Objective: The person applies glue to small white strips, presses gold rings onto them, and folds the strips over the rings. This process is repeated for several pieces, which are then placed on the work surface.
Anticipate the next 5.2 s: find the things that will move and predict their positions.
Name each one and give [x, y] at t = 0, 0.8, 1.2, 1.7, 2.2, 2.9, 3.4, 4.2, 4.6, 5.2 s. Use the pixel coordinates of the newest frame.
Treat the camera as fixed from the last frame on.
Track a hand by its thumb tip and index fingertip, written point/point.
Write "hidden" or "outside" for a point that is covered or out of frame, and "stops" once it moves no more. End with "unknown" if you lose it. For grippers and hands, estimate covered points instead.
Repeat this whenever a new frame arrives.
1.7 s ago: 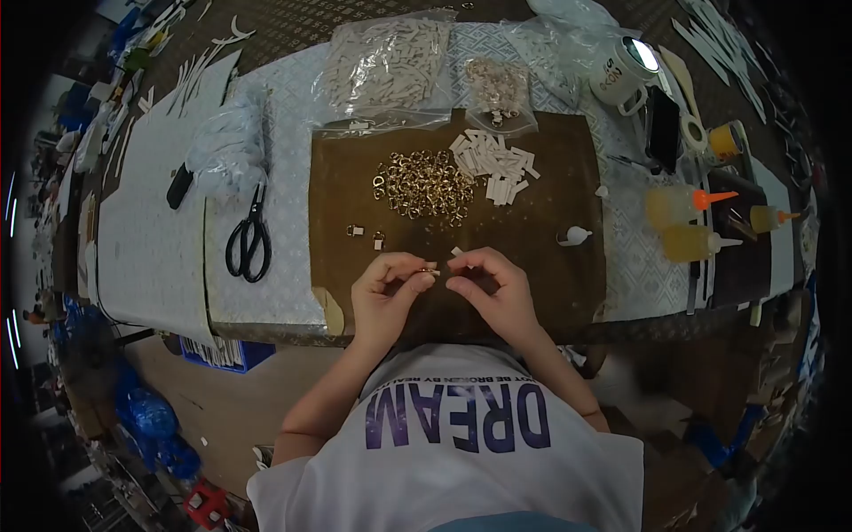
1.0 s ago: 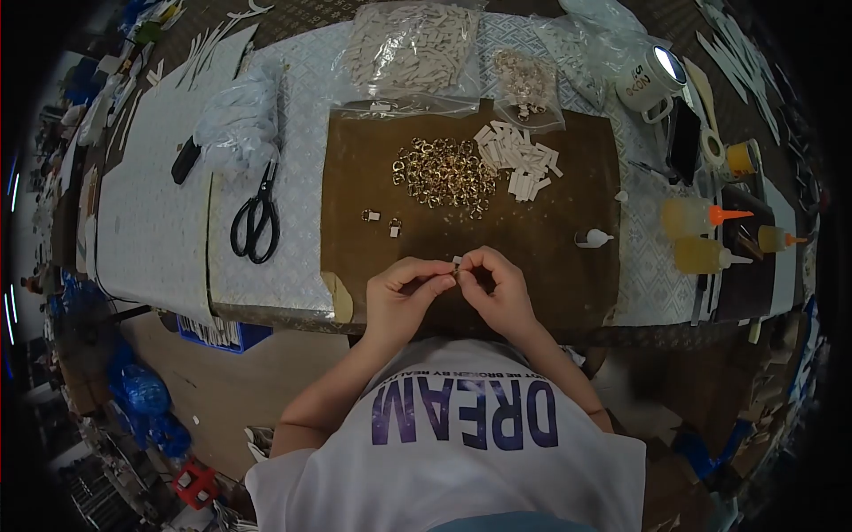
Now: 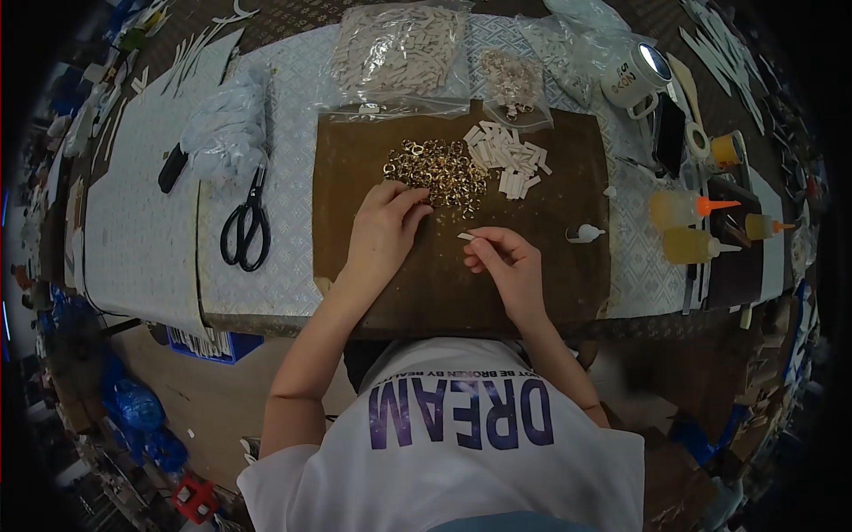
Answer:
small white glue bottle: [587, 233] [587, 233] [587, 233] [587, 233] [587, 233] [553, 256] [523, 272] [515, 276] [537, 261] [571, 239]
gold ring with folded white tab: [398, 246] [374, 231] stops
small white strip: [467, 237] [481, 245] [472, 256] [476, 264] [486, 266] [481, 253] [479, 257] [475, 264] stops
gold ring: hidden [471, 246] [474, 256] [476, 265] [488, 262] [482, 250] [478, 254] [475, 262] [470, 255] [469, 256]
left hand: [420, 205]/[420, 195] [459, 247]/[467, 234] [459, 256]/[470, 241] [468, 267]/[469, 253] [477, 267]/[480, 251] [470, 252]/[469, 240] [467, 258]/[469, 244] [465, 266]/[468, 252] [458, 258]/[460, 246] [462, 260]/[460, 247]
right hand: [478, 241]/[471, 234] [497, 246]/[489, 238] [491, 253]/[480, 247] [485, 270]/[487, 265] [508, 268]/[511, 260] [546, 272]/[556, 239] [518, 288]/[527, 255] [513, 292]/[519, 261] [537, 274]/[538, 244] [560, 256]/[572, 224]

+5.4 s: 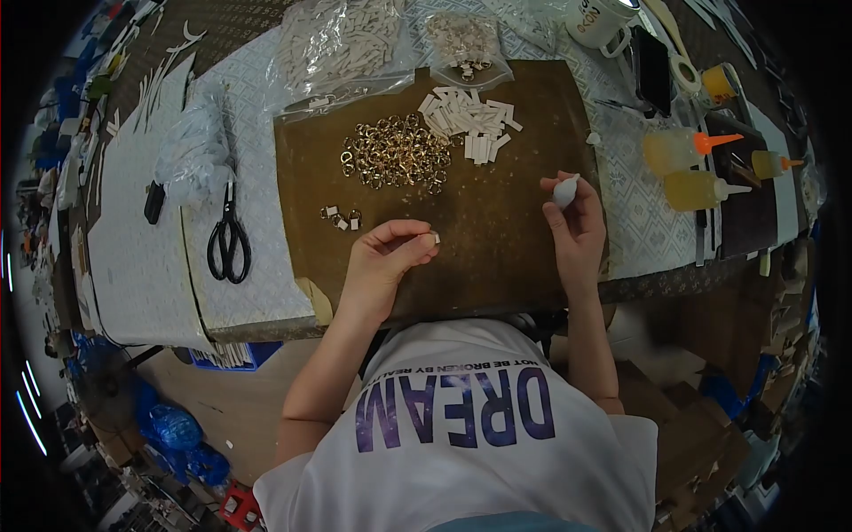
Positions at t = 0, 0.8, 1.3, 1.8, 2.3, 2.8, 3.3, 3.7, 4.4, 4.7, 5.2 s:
small white strip: [435, 238] hidden hidden hidden hidden [448, 234] [458, 238] [379, 227] [356, 222] stops
gold ring: [434, 234] [412, 238] [417, 247] [417, 249] [408, 244] [448, 234] [457, 238] [375, 225] [355, 216] stops
small white strip: hidden [474, 149] [467, 140] [464, 142] [435, 229] [436, 228] [438, 227] [439, 226] [446, 219] [439, 214] [431, 234]
gold ring: hidden hidden hidden hidden hidden hidden hidden hidden [361, 175] [402, 214] [434, 234]
left hand: [425, 240]/[424, 226] [417, 245]/[393, 250] [416, 258]/[391, 266] [414, 261]/[390, 269] [410, 253]/[390, 271] [438, 243]/[439, 232] [450, 248]/[452, 236] [365, 225]/[366, 217] [354, 178]/[349, 169] [392, 220]/[397, 203] [421, 232]/[434, 217]
right hand: [551, 203]/[561, 178] [467, 155]/[481, 149] [467, 149]/[479, 144] [468, 149]/[477, 146] [443, 231]/[438, 225] [458, 245]/[458, 231] [459, 244]/[470, 246] [450, 230]/[440, 221] [460, 220]/[450, 212] [452, 218]/[444, 211] [449, 231]/[445, 225]

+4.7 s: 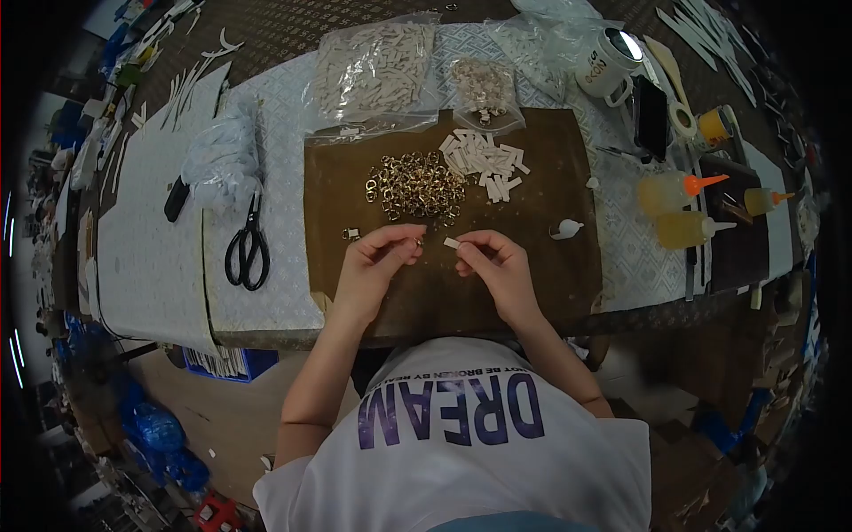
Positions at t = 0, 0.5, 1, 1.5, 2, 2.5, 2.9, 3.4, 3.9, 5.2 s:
small white glue bottle: [567, 229] [567, 229] [567, 229] [567, 229] [568, 229] [506, 263] [497, 263] [491, 262] [529, 236] [570, 222]
small white strip: [453, 243] [445, 260] [452, 261] [453, 252] [463, 249] [460, 248] [457, 251] [455, 257] [447, 248] hidden
gold ring: [421, 241] [447, 260] [452, 261] [454, 249] [463, 246] [458, 249] [455, 251] [455, 255] [447, 246] [435, 255]
left hand: [412, 245]/[417, 230] [437, 258]/[449, 245] [444, 263]/[449, 251] [444, 255]/[447, 242] [453, 248]/[456, 237] [446, 251]/[449, 238] [445, 255]/[448, 242] [447, 260]/[448, 249] [432, 250]/[437, 238] [440, 261]/[428, 255]
right hand: [464, 247]/[457, 241] [461, 258]/[457, 253] [459, 269]/[464, 266] [505, 260]/[511, 256] [556, 241]/[578, 217] [504, 279]/[509, 246] [495, 277]/[499, 246] [494, 278]/[494, 248] [532, 248]/[526, 224] [531, 236]/[539, 228]

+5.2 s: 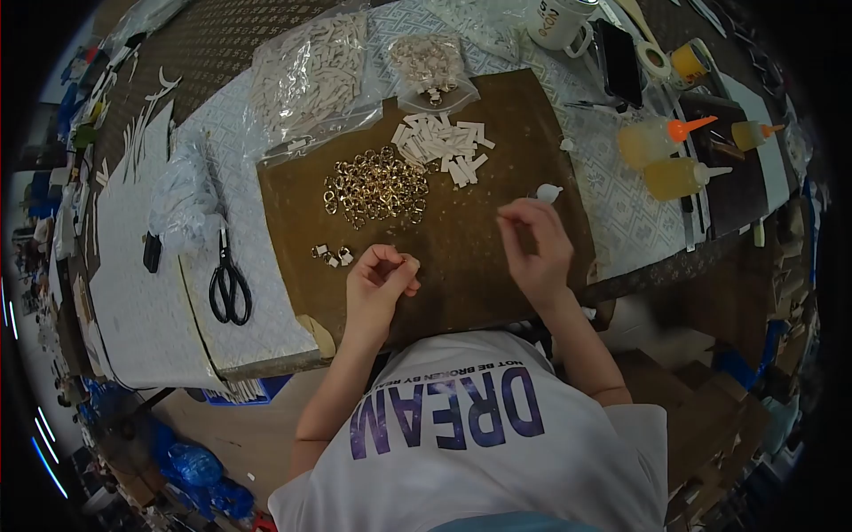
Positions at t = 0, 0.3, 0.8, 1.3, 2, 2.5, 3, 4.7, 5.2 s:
small white strip: hidden [455, 173] [431, 202] [428, 208] [425, 212] stops
right hand: [505, 220]/[511, 212] [461, 179]/[473, 174] [436, 217]/[449, 212] [437, 221]/[443, 215] stops

